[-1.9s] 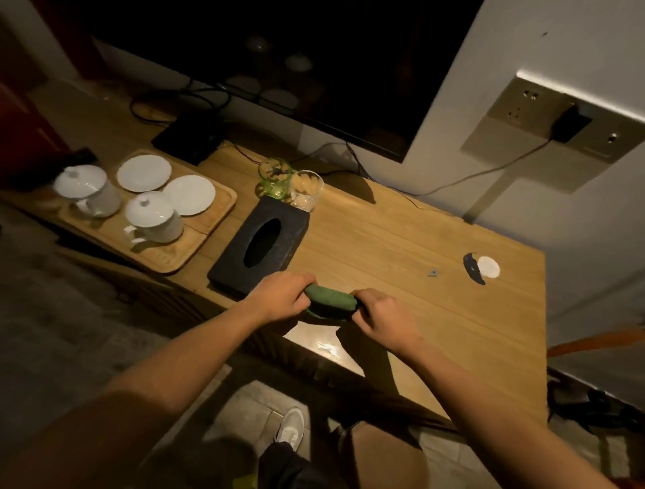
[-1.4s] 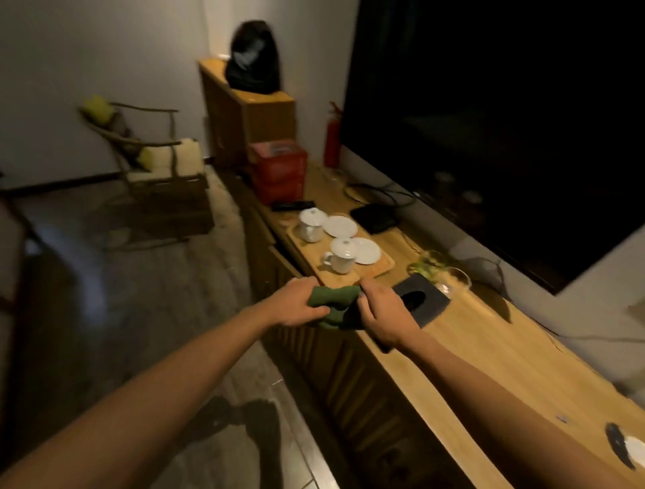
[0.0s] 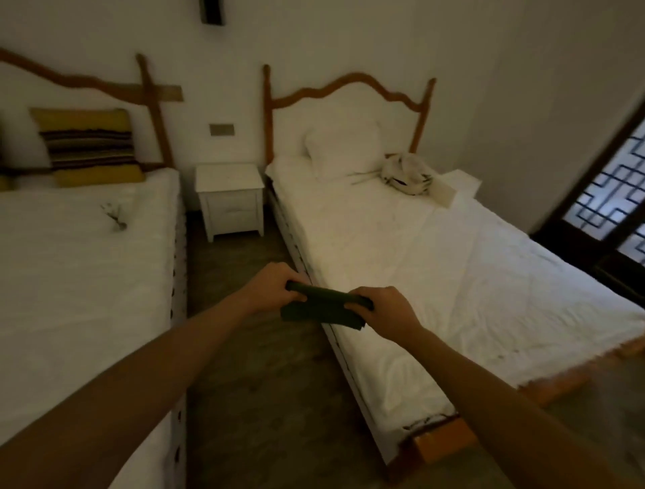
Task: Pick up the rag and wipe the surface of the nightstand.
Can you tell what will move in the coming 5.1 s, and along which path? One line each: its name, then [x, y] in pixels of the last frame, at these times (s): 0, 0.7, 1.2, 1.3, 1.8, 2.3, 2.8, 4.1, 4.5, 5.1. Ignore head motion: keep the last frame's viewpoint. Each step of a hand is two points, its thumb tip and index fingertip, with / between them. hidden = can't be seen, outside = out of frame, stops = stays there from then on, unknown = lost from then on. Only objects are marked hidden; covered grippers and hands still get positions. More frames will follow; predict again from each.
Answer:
green rag: [324, 305] [246, 181] [246, 139] [246, 135] [230, 128] [204, 140] [206, 164] [202, 170] [221, 170] [219, 177]
left hand: [303, 299]/[310, 293] [228, 178]/[235, 176] [233, 133]/[236, 133] [234, 128]/[237, 128] [220, 125]/[221, 125] [194, 139]/[194, 140] [195, 163]/[197, 163] [193, 179]/[192, 185] [203, 174]/[195, 172] [209, 175]/[208, 173]
right hand: [349, 302]/[347, 299] [262, 174]/[261, 175] [259, 134]/[260, 136] [259, 129]/[260, 133] [241, 121]/[240, 123] [215, 135]/[214, 137] [218, 162]/[216, 164] [201, 172]/[196, 170] [218, 169]/[224, 167] [215, 180]/[212, 177]

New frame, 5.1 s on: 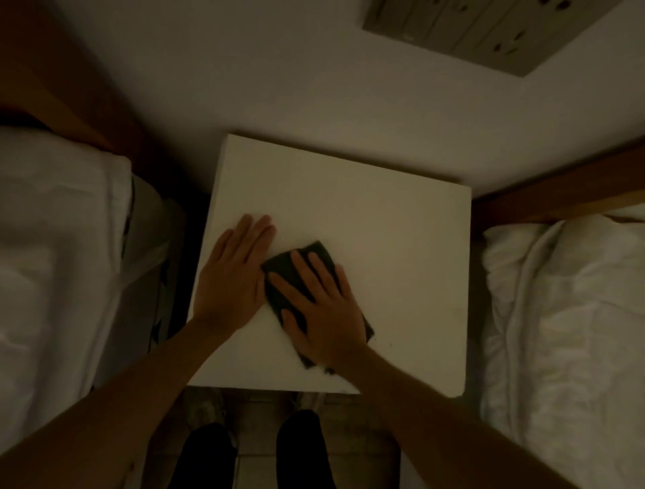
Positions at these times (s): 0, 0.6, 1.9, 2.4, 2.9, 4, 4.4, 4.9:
green rag: [305, 284] [399, 290] [360, 321] [212, 381] [306, 442] [389, 301] [167, 313] [152, 424]
left hand: [265, 264]/[266, 228] [310, 262]/[308, 224] [279, 243]/[283, 221] [160, 379]/[190, 382] [184, 427]/[196, 433] [216, 306]/[198, 266] [165, 320]/[186, 316] [145, 393]/[170, 384]
right hand: [286, 307]/[279, 273] [384, 290]/[409, 266] [324, 319]/[358, 299] [176, 429]/[162, 426] [315, 459]/[307, 414] [358, 309]/[390, 286] [153, 373]/[148, 333] [138, 475]/[145, 377]

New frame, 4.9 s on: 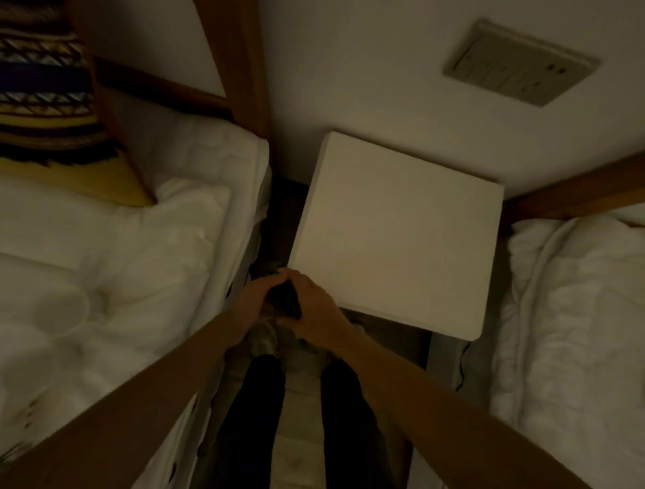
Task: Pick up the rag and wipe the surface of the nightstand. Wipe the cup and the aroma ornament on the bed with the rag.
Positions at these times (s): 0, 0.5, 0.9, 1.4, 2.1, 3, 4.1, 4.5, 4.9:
green rag: [283, 297] [325, 292] [406, 218] hidden hidden hidden hidden hidden outside
left hand: [284, 277]/[290, 281] [298, 310]/[302, 278] [327, 144]/[363, 102] unknown
right hand: [277, 321]/[282, 269] [309, 334]/[313, 238] [447, 228]/[430, 116] unknown

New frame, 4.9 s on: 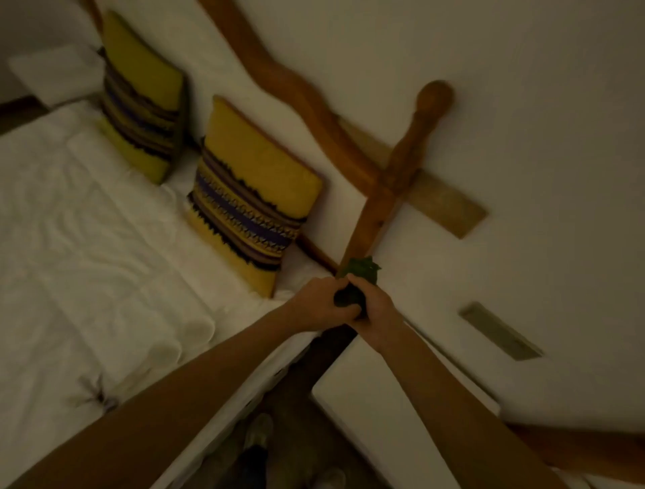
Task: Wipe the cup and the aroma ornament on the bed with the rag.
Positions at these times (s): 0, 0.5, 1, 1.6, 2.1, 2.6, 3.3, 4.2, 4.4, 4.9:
green rag: [356, 284] [264, 317] [252, 329] [264, 329] [245, 219] outside outside hidden hidden hidden
white cup: [198, 334] [198, 334] [198, 334] [204, 326] [201, 228] outside hidden hidden hidden hidden
left hand: [359, 306]/[350, 299] [211, 337]/[209, 338] [214, 344]/[197, 320] [214, 338]/[197, 316] [212, 234]/[187, 208] outside unknown
right hand: [348, 278]/[343, 279] [252, 322]/[260, 311] [238, 331]/[255, 323] [253, 329]/[264, 323] [233, 221]/[249, 205] outside unknown

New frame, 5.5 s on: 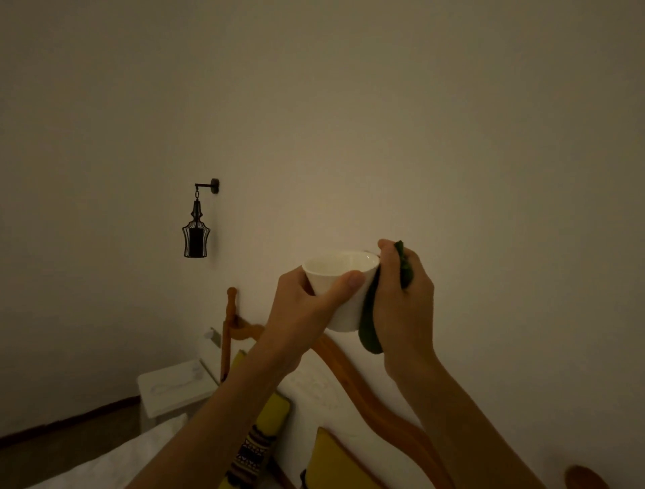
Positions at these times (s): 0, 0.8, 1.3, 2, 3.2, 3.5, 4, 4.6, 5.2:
green rag: [375, 300] [339, 348] [354, 332] [359, 344] [381, 356] [374, 351] [347, 395] outside outside
white cup: [342, 287] [318, 291] [325, 293] [327, 307] [349, 335] [346, 341] [334, 346] outside outside
left hand: [357, 275]/[345, 265] [364, 301]/[310, 251] [357, 291]/[328, 256] [349, 291]/[337, 277] [343, 325]/[369, 310] [331, 330]/[364, 314] [335, 375]/[336, 328] outside outside
right hand: [387, 246]/[375, 246] [363, 265]/[335, 272] [375, 287]/[345, 284] [383, 303]/[359, 307] [364, 298]/[347, 315] [388, 292]/[370, 315] [345, 356]/[322, 356] outside outside

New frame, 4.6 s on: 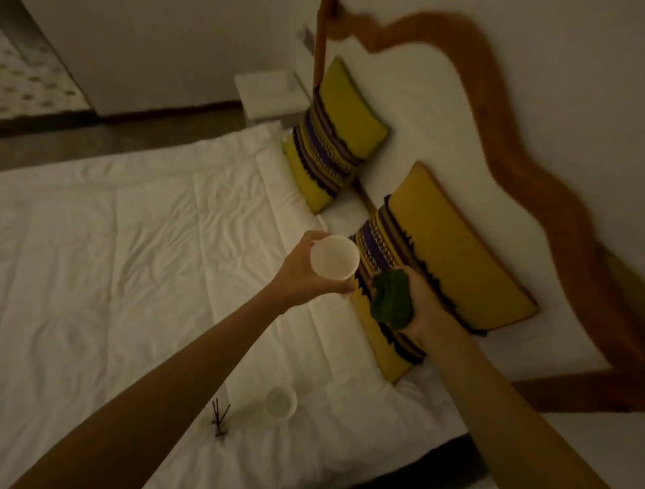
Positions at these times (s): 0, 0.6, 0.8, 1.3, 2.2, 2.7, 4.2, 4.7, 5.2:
green rag: [391, 297] [357, 357] [355, 364] [341, 364] [333, 303] [354, 70] hidden hidden hidden
white cup: [335, 259] [324, 374] [325, 381] [323, 386] [323, 386] hidden hidden hidden hidden
white cup: [280, 404] [280, 404] [280, 404] [280, 404] [272, 303] [285, 80] hidden hidden hidden
left hand: [355, 289]/[333, 238] [335, 396]/[320, 360] [336, 404]/[322, 367] [302, 422]/[278, 375] [287, 320]/[265, 281] [290, 62]/[266, 39] unknown
right hand: [394, 269]/[381, 279] [352, 335]/[345, 346] [351, 342]/[343, 353] [337, 342]/[329, 352] [341, 269]/[328, 287] outside unknown

